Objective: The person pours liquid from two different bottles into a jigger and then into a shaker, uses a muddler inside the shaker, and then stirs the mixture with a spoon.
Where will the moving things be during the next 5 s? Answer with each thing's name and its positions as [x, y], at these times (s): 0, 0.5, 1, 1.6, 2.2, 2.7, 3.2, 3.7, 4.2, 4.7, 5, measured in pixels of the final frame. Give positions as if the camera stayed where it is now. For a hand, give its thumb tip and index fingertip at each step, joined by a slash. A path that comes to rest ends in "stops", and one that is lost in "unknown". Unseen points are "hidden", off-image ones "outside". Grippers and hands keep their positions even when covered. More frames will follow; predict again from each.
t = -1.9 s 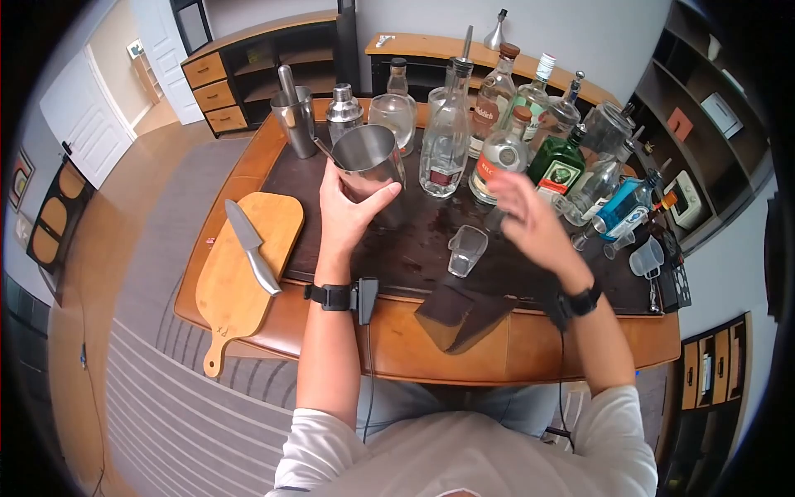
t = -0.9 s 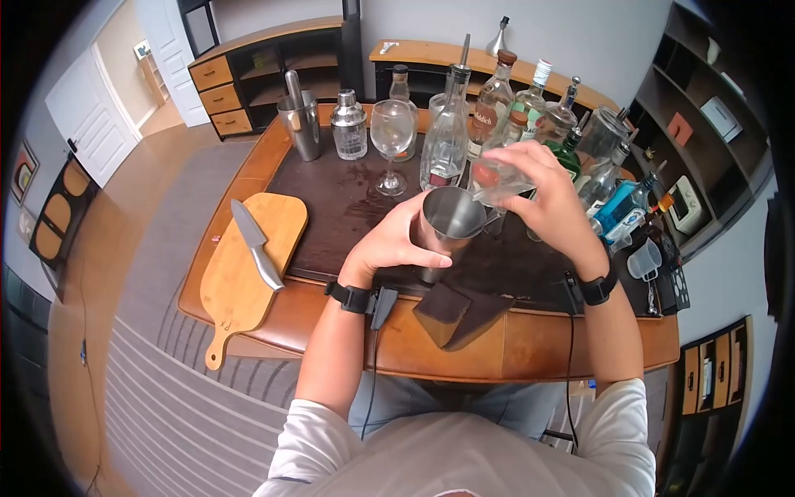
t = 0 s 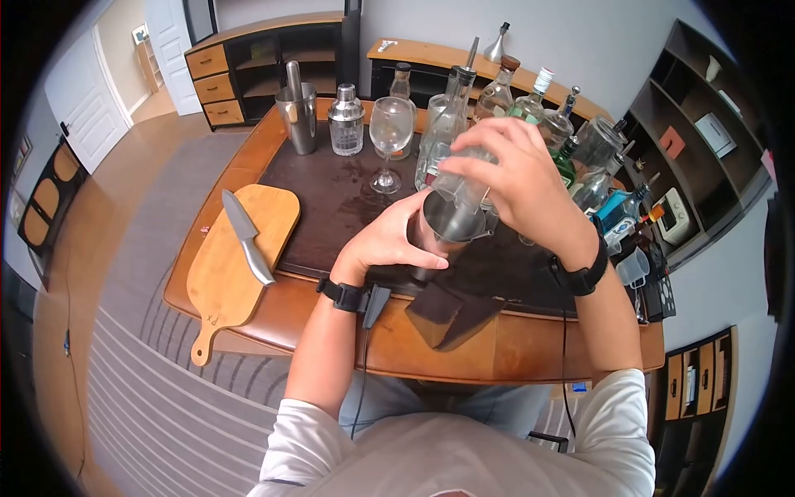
steel shaker tin: [447, 231] [380, 186] [382, 184] [453, 217] [475, 233] [519, 243] [519, 245] [521, 245] [522, 243] [512, 239] [512, 238]
small clear measuring glass: [463, 179] [462, 199] [438, 201] stops
left hand: [446, 268]/[457, 196] [389, 214]/[382, 166] [394, 214]/[381, 168] [453, 257]/[442, 192] [474, 272]/[469, 207] [513, 280]/[508, 214] [512, 284]/[508, 229] [505, 280]/[506, 225] [503, 278]/[506, 220] [486, 249]/[483, 221] [470, 234]/[466, 219]
right hand: [484, 185]/[452, 168] [449, 212]/[463, 185] [425, 219]/[444, 193] [489, 262]/[509, 198] [505, 274]/[517, 218] [494, 289]/[512, 233] [498, 279]/[521, 227] [499, 280]/[515, 228] [493, 280]/[508, 234] [493, 274]/[508, 234] [493, 274]/[509, 236]

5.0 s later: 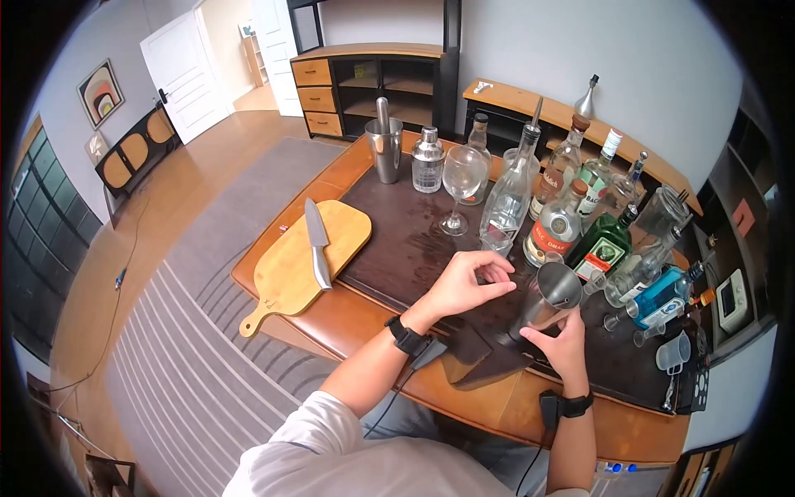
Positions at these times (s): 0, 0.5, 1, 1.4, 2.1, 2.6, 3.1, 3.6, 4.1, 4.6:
steel shaker tin: [385, 152] [385, 152] [385, 152] [385, 152] [385, 152] [386, 150] [337, 163] [236, 269] [296, 299] [287, 302]
steel muddler with black tip: [384, 122] [384, 122] [384, 122] [384, 122] [384, 122] [385, 121] [310, 136] [189, 284] [255, 303] [244, 312]
steel kitchen knife: [318, 245] [318, 245] [318, 245] [318, 245] [318, 245] [318, 245] [316, 240] [315, 235] [342, 238] [325, 245]
left hand: [510, 287]/[510, 273] [498, 270]/[498, 260] [466, 257]/[465, 249] [458, 247]/[458, 243] [392, 223]/[388, 216] [404, 141]/[357, 120] [345, 161]/[320, 141] [249, 282]/[215, 248] [307, 323]/[258, 274] [299, 331]/[254, 301]
right hand: [525, 330]/[549, 297] [524, 332]/[549, 301] [523, 331]/[547, 302] [524, 333]/[549, 301] [541, 341]/[576, 300] [528, 387]/[537, 379] [425, 344]/[428, 334] [310, 277]/[316, 251] [366, 259]/[374, 250] [347, 262]/[350, 251]

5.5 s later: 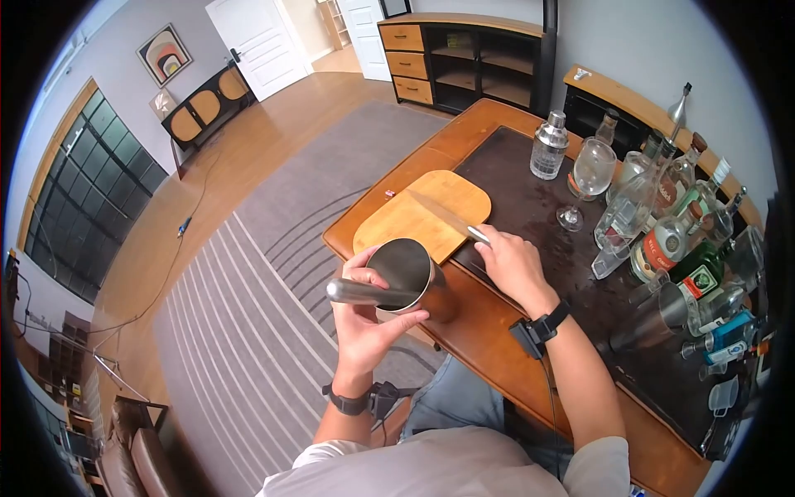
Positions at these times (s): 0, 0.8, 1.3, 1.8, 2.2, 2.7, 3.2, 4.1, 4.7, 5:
steel shaker tin: [410, 280] [408, 272] [418, 261] [413, 259] [395, 273] [412, 263] [417, 256] [415, 262] [414, 270] [408, 298]
steel muddler with black tip: [373, 296] [371, 290] [388, 258] [383, 262] [351, 290] [377, 271] [392, 264] [377, 268] [388, 288] [387, 320]
steel kitchen knife: [452, 219] [491, 208] [491, 196] [497, 211] [495, 206] [479, 205] [472, 227] [472, 203] [472, 201] [450, 199]
left hand: [429, 317]/[385, 283] [427, 307]/[385, 276] [446, 284]/[403, 249] [442, 280]/[398, 243] [410, 296]/[372, 270] [430, 289]/[391, 248] [439, 286]/[403, 245] [425, 289]/[392, 254] [435, 308]/[402, 273] [429, 333]/[358, 259]
right hand: [481, 244]/[482, 231] [511, 228]/[510, 234] [530, 227]/[527, 226] [544, 235]/[545, 225] [518, 223]/[517, 232] [514, 228]/[511, 233] [538, 269]/[542, 240] [509, 227]/[504, 225] [507, 218]/[508, 220] [465, 230]/[469, 216]

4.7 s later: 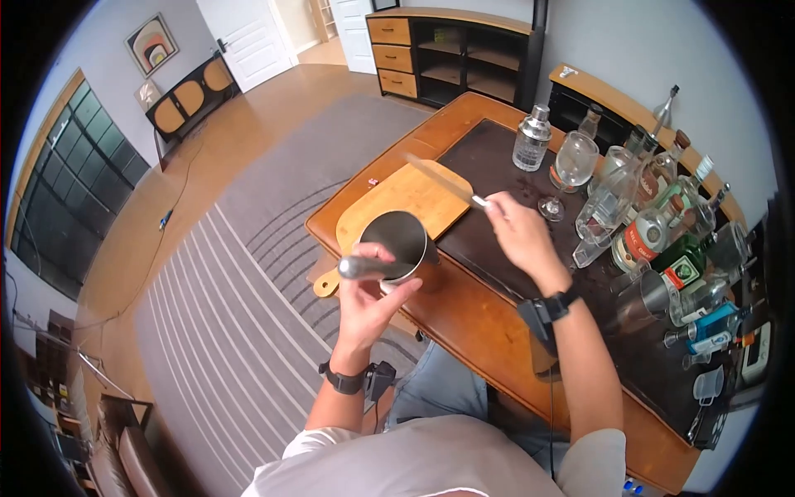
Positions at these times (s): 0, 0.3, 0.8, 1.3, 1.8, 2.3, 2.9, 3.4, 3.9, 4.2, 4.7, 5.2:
steel shaker tin: [399, 251] [387, 277] [412, 295] [586, 278] [582, 274] [630, 269] [674, 271] [674, 275] [672, 266] stops
steel muddler with black tip: [374, 267] [364, 297] [375, 316] [578, 293] [619, 303] [661, 302] [706, 293] [710, 288] [703, 285] [700, 286] [697, 286] [702, 280]
steel kitchen knife: [455, 189] [432, 187] [419, 205] stops
left hand: [419, 291]/[386, 256] [414, 315]/[343, 242] [429, 336]/[378, 251] [583, 322]/[588, 234] [582, 320]/[591, 243] [621, 315]/[638, 243] [654, 308]/[690, 247] [651, 302]/[689, 239] [651, 293]/[685, 232] [647, 287]/[679, 226] stops
right hand: [490, 205]/[491, 207] [448, 218]/[452, 204] [423, 220]/[429, 207] [635, 341]/[657, 265] [609, 314]/[624, 297] [647, 320]/[670, 300] [697, 296]/[714, 285] [706, 290]/[722, 280] [697, 290]/[714, 277] [699, 293]/[712, 279] [690, 296]/[704, 275] [698, 288]/[714, 269]

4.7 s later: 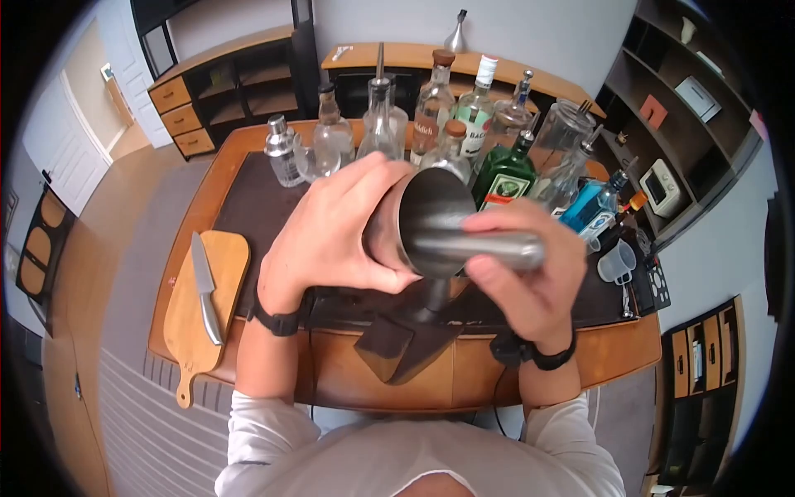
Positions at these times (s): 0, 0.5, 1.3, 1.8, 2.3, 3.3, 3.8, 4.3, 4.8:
steel shaker tin: [425, 224] [427, 229] [422, 227] [422, 228] [413, 221] [418, 223] [415, 217] [408, 213] [385, 190]
steel muddler with black tip: [470, 245] [476, 232] [474, 240] [472, 256] [478, 232] [474, 226] [465, 245] [470, 225] [525, 197]
left hand: [412, 265]/[415, 174] [412, 270]/[417, 174] [410, 270]/[413, 176] [407, 272]/[411, 177] [405, 268]/[404, 170] [411, 263]/[412, 172] [407, 259]/[405, 167] [396, 255]/[393, 162] [374, 232]/[386, 142]
right hand: [464, 263]/[477, 224] [474, 246]/[491, 207] [459, 262]/[482, 215] [453, 274]/[474, 230] [497, 239]/[511, 212] [473, 240]/[495, 202] [461, 268]/[479, 220] [499, 231]/[508, 193] [618, 195]/[594, 172]

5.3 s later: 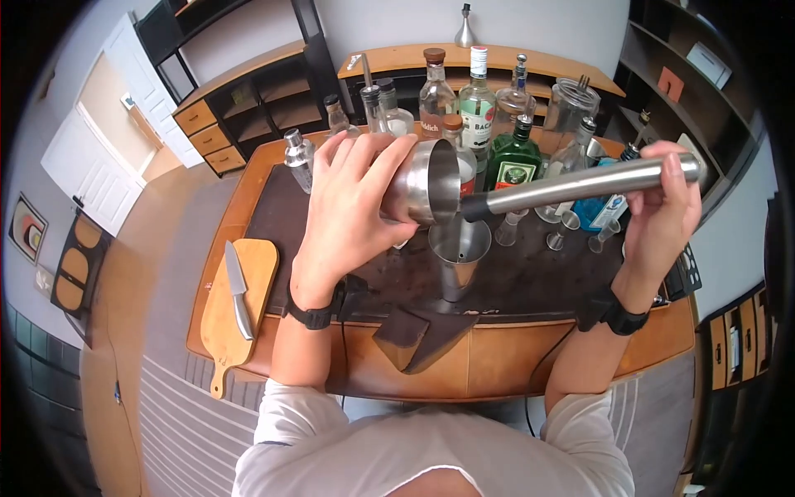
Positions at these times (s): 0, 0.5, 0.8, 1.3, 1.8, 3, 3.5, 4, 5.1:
steel shaker tin: [410, 183] [414, 184] [411, 183] [413, 178] [420, 181] [399, 197] [255, 232] [255, 180] [268, 171]
steel muddler with black tip: [581, 184] [559, 189] [556, 191] [556, 196] [565, 196] [461, 199] [274, 210] [236, 158] [245, 160]
left hand: [397, 213]/[413, 140] [399, 208]/[445, 156] [399, 219]/[452, 164] [403, 214]/[461, 169] [428, 212]/[474, 182] [408, 239]/[382, 152] [306, 245]/[255, 212] [267, 168]/[240, 172] [238, 182]/[211, 179]
right hand: [673, 155]/[651, 151] [617, 145]/[603, 147] [598, 151]/[592, 154] [595, 152]/[592, 157] [605, 155]/[602, 158] [463, 214]/[461, 174] [511, 211]/[516, 135] [552, 159]/[557, 110] [503, 262]/[474, 177]

